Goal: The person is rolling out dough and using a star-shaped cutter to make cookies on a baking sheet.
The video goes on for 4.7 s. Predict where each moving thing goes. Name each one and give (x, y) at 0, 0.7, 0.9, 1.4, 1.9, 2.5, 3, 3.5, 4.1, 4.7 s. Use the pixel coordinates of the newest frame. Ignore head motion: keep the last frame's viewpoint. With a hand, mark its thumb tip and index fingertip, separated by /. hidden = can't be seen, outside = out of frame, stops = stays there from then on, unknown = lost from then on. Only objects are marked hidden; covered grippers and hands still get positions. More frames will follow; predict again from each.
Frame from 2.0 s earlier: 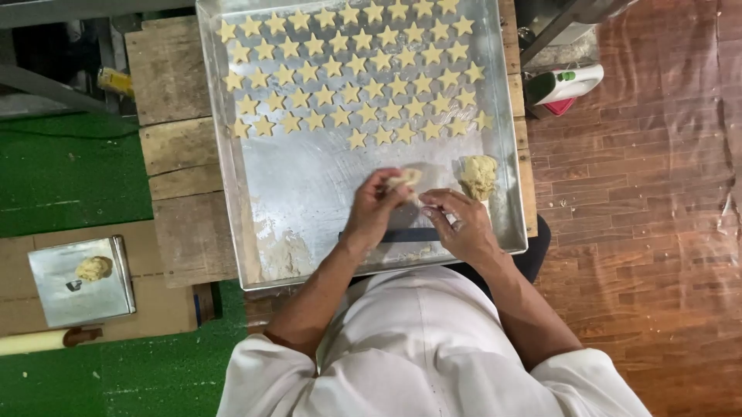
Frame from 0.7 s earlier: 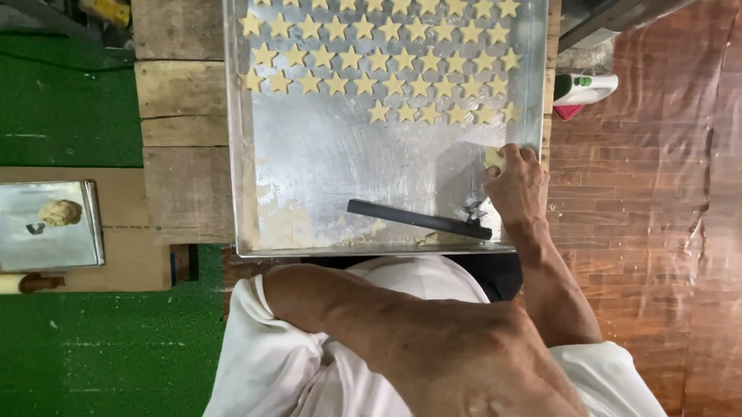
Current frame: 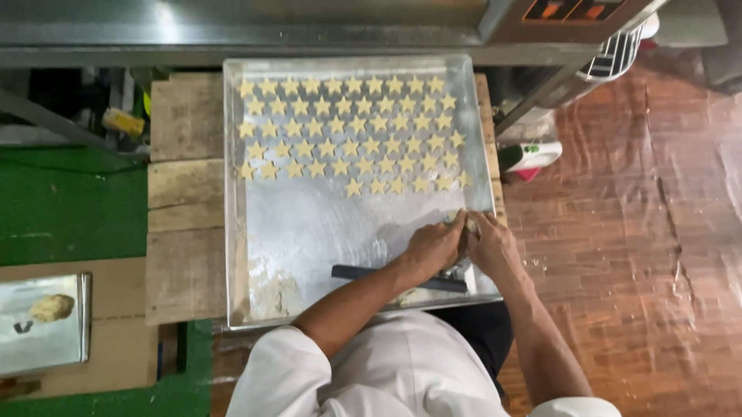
small piece of dough: hidden hidden (466, 233) (468, 239) (425, 232) (411, 238) (399, 236) (395, 237) (388, 235) (386, 226)
large rough lump of dough: (464, 222) (465, 228) (471, 229) (462, 231) (452, 234) stops
left hand: (455, 248)/(462, 214) (450, 230)/(453, 226) (451, 231)/(453, 231) (460, 237)/(457, 243) (412, 211)/(419, 209) (402, 230)/(394, 195) (395, 247)/(392, 222) (388, 227)/(389, 223) (383, 232)/(384, 226) (382, 233)/(379, 221)
right hand: (471, 236)/(467, 215) (464, 240)/(463, 229) (463, 243)/(461, 236) (472, 249)/(478, 242) (433, 241)/(440, 232) (411, 234)/(410, 220) (390, 256)/(401, 217) (398, 228)/(402, 222) (389, 241)/(391, 224) (385, 239)/(389, 216)

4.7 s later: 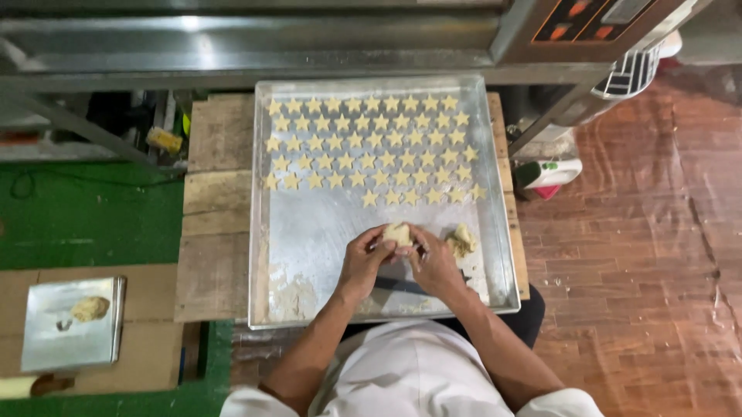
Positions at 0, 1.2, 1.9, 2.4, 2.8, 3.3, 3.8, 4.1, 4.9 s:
small piece of dough: (399, 234) (398, 243) (394, 239) (398, 255) (406, 242) (395, 244) (396, 223) (394, 240) (395, 248)
left hand: (395, 240)/(393, 229) (391, 245)/(396, 237) (385, 235)/(393, 231) (392, 237)/(397, 248) (394, 244)/(401, 244) (396, 253)/(396, 232) (381, 220)/(389, 212) (395, 241)/(391, 227) (394, 255)/(392, 233)
right hand: (398, 246)/(401, 224) (398, 246)/(400, 246) (393, 247)/(394, 230) (393, 268)/(389, 237) (408, 237)/(404, 247) (396, 255)/(394, 261) (394, 236)/(406, 208) (392, 251)/(398, 232) (399, 254)/(396, 246)

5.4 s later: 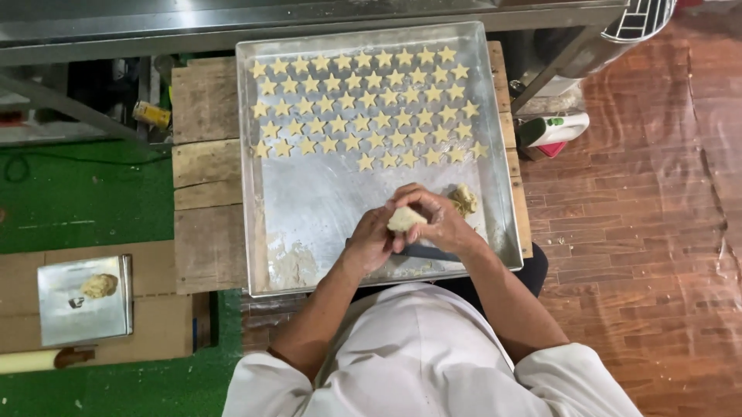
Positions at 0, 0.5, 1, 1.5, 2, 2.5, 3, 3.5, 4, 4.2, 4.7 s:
small piece of dough: (405, 219) (400, 209) (398, 208) (394, 220) (392, 226) (390, 229) (388, 210) (395, 193) (384, 215) stops
left hand: (393, 202)/(409, 217) (396, 217)/(391, 189) (386, 204)/(399, 208) (383, 209)/(390, 232) (379, 211)/(395, 218) (382, 209)/(392, 221) (377, 206)/(387, 212) (382, 194)/(391, 195) (374, 196)/(388, 213) (385, 192)/(397, 220) (362, 204)/(382, 207)
right hand: (404, 239)/(397, 203) (419, 195)/(407, 170) (394, 222)/(399, 189) (393, 212)/(392, 206) (389, 241)/(386, 209) (389, 239)/(390, 215) (391, 207)/(394, 205) (391, 206)/(400, 195) (384, 235)/(402, 216) (386, 245)/(384, 195) (380, 223)/(384, 209)

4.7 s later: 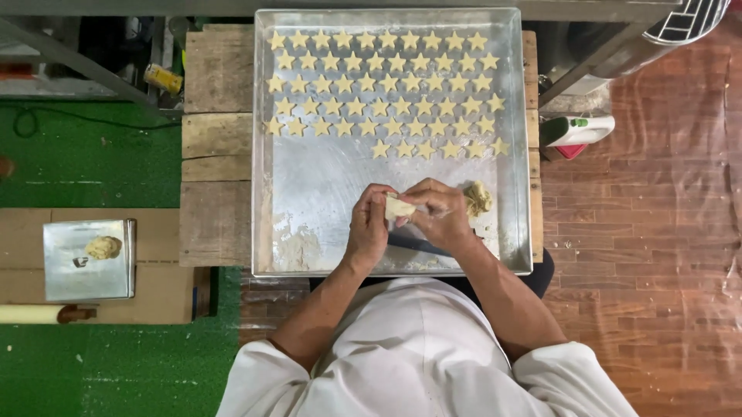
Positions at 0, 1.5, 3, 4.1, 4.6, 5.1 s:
small piece of dough: (398, 208) (397, 193) (408, 187) (421, 194) (406, 190) (402, 188)
left hand: (377, 192)/(397, 197) (397, 198)/(395, 175) (388, 176)/(406, 189) (396, 193)/(412, 186) (394, 186)/(400, 172) (393, 181)/(398, 174)
right hand: (395, 214)/(399, 199) (397, 206)/(412, 180) (421, 182)/(426, 170) (413, 202)/(423, 184) (411, 201)/(415, 182) (415, 182)/(416, 178)

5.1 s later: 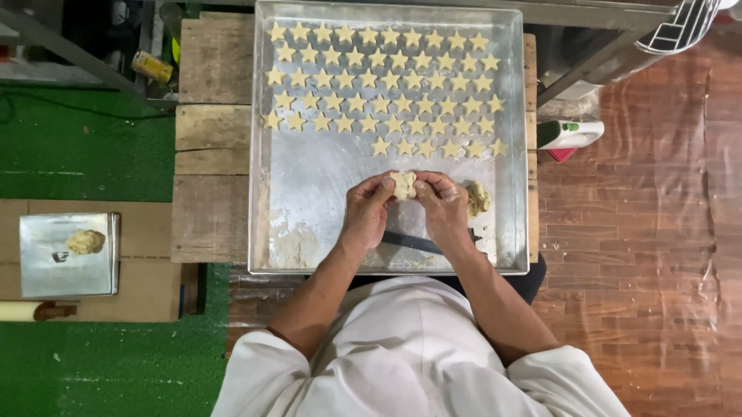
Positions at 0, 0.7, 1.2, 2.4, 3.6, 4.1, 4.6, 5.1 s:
left hand: (395, 178)/(400, 171) (389, 184)/(401, 183) (394, 185)/(397, 169) (387, 199)/(394, 187) (396, 198)/(393, 201) (385, 184)/(388, 206) (395, 197)/(391, 179) (395, 190)/(402, 183)
right hand: (417, 180)/(418, 176) (409, 194)/(411, 181) (415, 185)/(422, 177) (407, 196)/(403, 182) (416, 191)/(407, 180) (393, 215)/(406, 200) (394, 201)/(405, 180) (410, 203)/(409, 190)

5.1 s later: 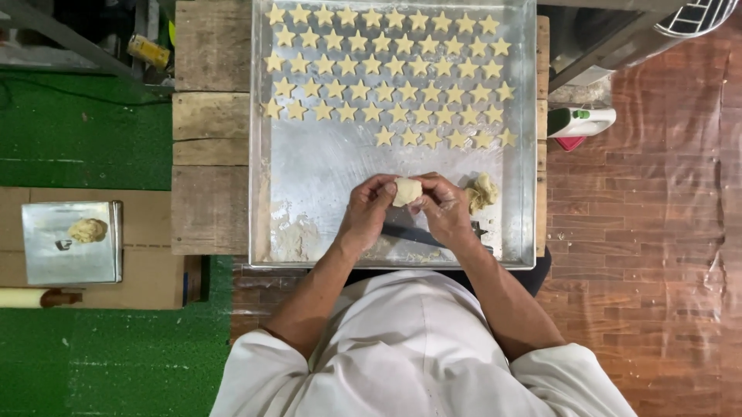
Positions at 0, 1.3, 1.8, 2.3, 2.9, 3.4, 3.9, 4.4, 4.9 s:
small piece of dough: (406, 191) (389, 190) (385, 195) stops
dark gray rolling pin: (421, 236) (421, 236) (398, 221) (369, 207) (376, 195) (383, 193) (383, 184) (382, 175) (385, 183)
left hand: (398, 185)/(405, 176) (394, 189)/(388, 179) (378, 206)/(369, 197) (312, 179)/(300, 199) (329, 173)/(322, 195) (353, 187)/(338, 204) (347, 176)/(342, 169) (350, 162)/(344, 155) (368, 182)/(356, 151)
right hand: (413, 198)/(413, 183) (408, 203)/(413, 187) (413, 233)/(408, 216) (431, 206)/(423, 201) (423, 213)/(419, 193) (422, 180)/(420, 165) (422, 175)/(418, 136) (421, 160)/(417, 118) (414, 171)/(419, 140)

